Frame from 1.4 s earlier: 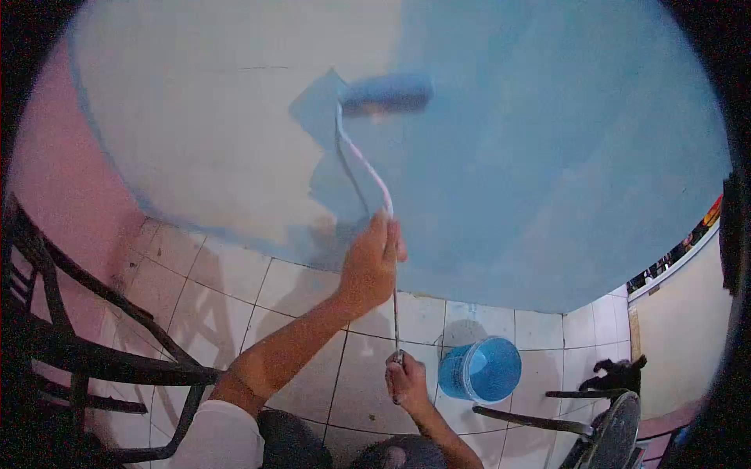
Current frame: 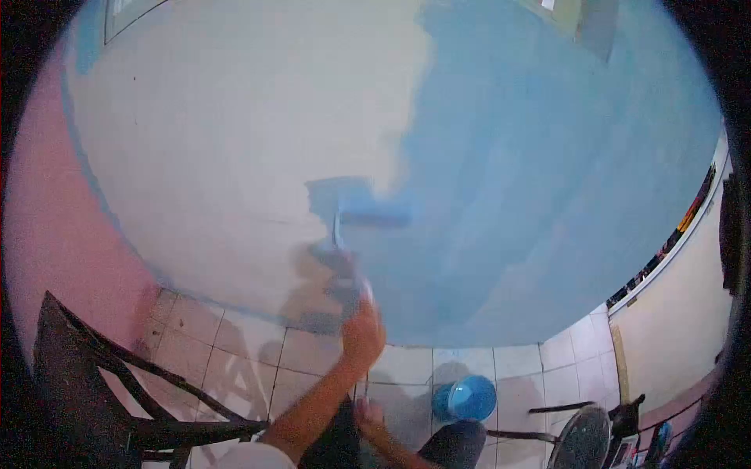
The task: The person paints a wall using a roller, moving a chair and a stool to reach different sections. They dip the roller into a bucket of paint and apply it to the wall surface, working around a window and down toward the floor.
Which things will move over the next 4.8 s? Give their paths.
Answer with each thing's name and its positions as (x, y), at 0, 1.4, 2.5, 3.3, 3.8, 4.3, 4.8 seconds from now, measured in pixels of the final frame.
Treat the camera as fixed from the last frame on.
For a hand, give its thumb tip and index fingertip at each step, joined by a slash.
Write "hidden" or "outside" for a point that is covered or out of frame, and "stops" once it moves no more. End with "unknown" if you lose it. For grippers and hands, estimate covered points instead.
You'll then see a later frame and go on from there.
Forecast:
long-handled paint roller: (374, 215) (403, 65) (400, 124) (396, 235) (426, 229) (438, 224) (349, 223)
left hand: (377, 311)/(363, 291) (401, 200)/(387, 190) (401, 232)/(385, 218) (403, 321)/(393, 306) (434, 313)/(424, 300) (442, 311)/(435, 300) (363, 306)/(357, 302)
right hand: (355, 405)/(359, 407) (373, 367)/(367, 389) (376, 369)/(370, 384) (374, 417)/(373, 427) (378, 419)/(380, 423) (415, 421)/(407, 439) (368, 420)/(373, 431)

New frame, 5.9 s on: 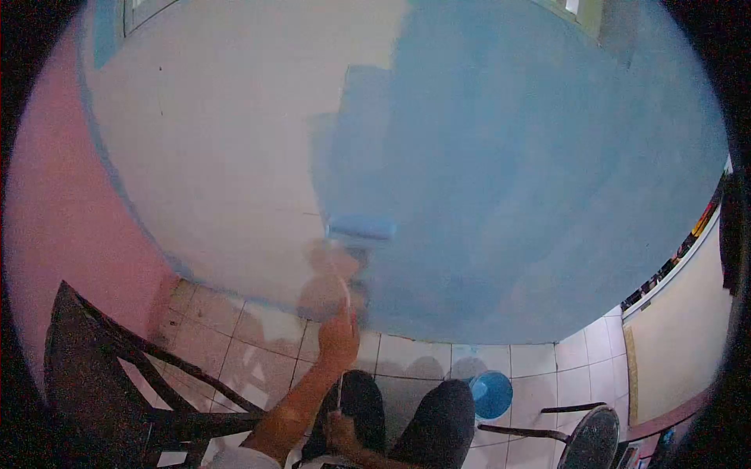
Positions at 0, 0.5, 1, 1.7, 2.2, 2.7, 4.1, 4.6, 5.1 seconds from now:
long-handled paint roller: (361, 227) outside (379, 131) (359, 101) (358, 204) (309, 91) (375, 274) (376, 275) (350, 264)
left hand: (356, 306)/(344, 285) (388, 131)/(375, 135) (382, 234)/(382, 235) (373, 210)/(364, 208) (368, 282)/(362, 280) (327, 200)/(318, 191) (409, 323)/(414, 330) (404, 331)/(397, 323) (369, 327)/(361, 316)
right hand: (339, 404)/(328, 418) (357, 345)/(363, 355) (348, 401)/(355, 400) (357, 366)/(358, 375) (362, 402)/(362, 394) (336, 353)/(340, 359) (449, 435)/(451, 433) (427, 420)/(426, 421) (376, 409)/(377, 413)

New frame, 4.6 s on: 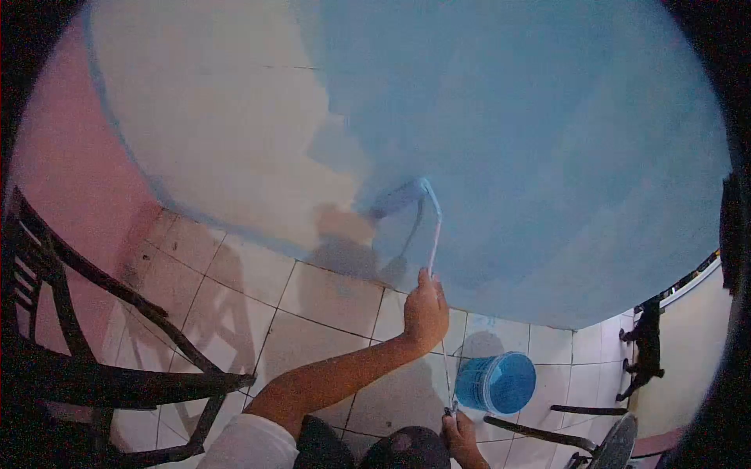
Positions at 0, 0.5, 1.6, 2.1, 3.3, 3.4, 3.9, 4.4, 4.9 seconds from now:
long-handled paint roller: (398, 198) (363, 183) (367, 214) (374, 265) (432, 309) (418, 301) (465, 299) (384, 247) (383, 247)
left hand: (432, 281)/(422, 269) (381, 272)/(371, 255) (386, 302)/(376, 279) (394, 330)/(391, 332) (440, 385)/(441, 376) (439, 388)/(440, 378) (440, 379)/(436, 380) (414, 334)/(413, 330) (388, 308)/(401, 314)
right hand: (441, 415)/(440, 414) (374, 390)/(374, 394) (375, 410)/(378, 406) (404, 426)/(402, 420) (418, 457)/(419, 451) (421, 460)/(427, 451) (460, 453)/(465, 455) (426, 418)/(435, 418) (424, 414)/(433, 418)

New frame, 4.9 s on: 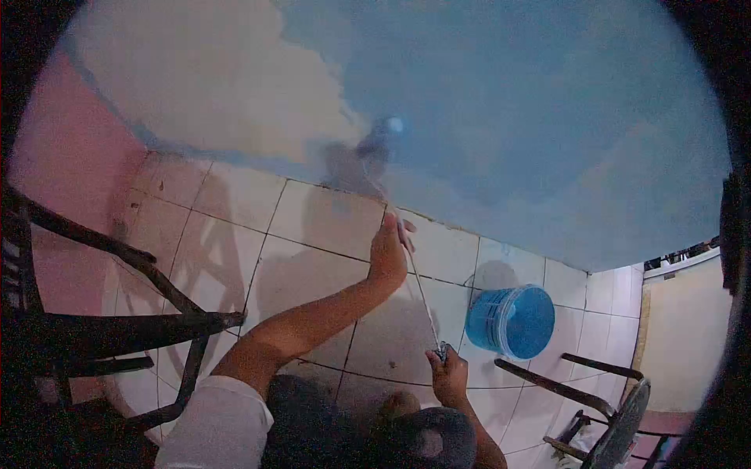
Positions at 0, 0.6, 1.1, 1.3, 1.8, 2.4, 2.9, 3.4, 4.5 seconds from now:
long-handled paint roller: (379, 138) (338, 114) (343, 120) (301, 100) (349, 168) (324, 141) (374, 124) (381, 149) (284, 53)
left hand: (385, 213)/(401, 223) (380, 189)/(388, 189) (390, 189)/(377, 186) (362, 169)/(359, 170) (393, 223)/(400, 237) (363, 203)/(377, 223) (396, 186)/(396, 192) (402, 205)/(403, 210) (322, 116)/(324, 121)
right hand: (427, 353)/(438, 357) (424, 322)/(438, 324) (422, 327)/(432, 329) (411, 312)/(423, 313) (438, 364)/(449, 366) (432, 338)/(430, 351) (391, 332)/(387, 345) (392, 340)/(389, 353) (345, 317)/(352, 327)

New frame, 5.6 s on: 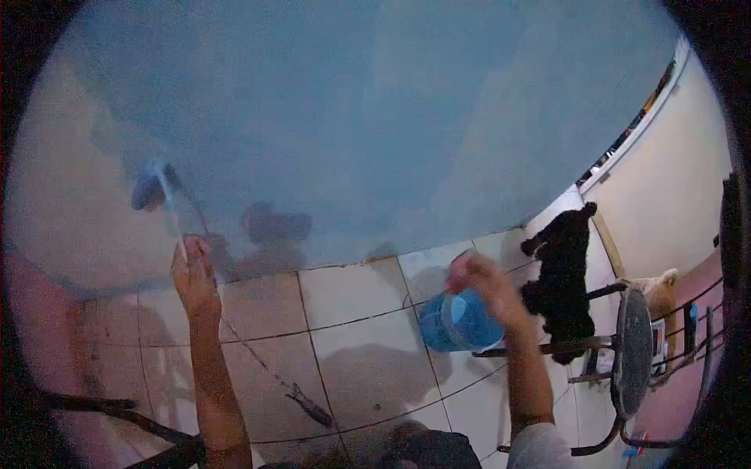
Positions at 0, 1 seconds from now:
long-handled paint roller: (148, 185) (227, 249)
left hand: (189, 244)/(199, 245) (317, 297)/(323, 302)
right hand: (458, 283)/(453, 278) (426, 409)/(430, 408)

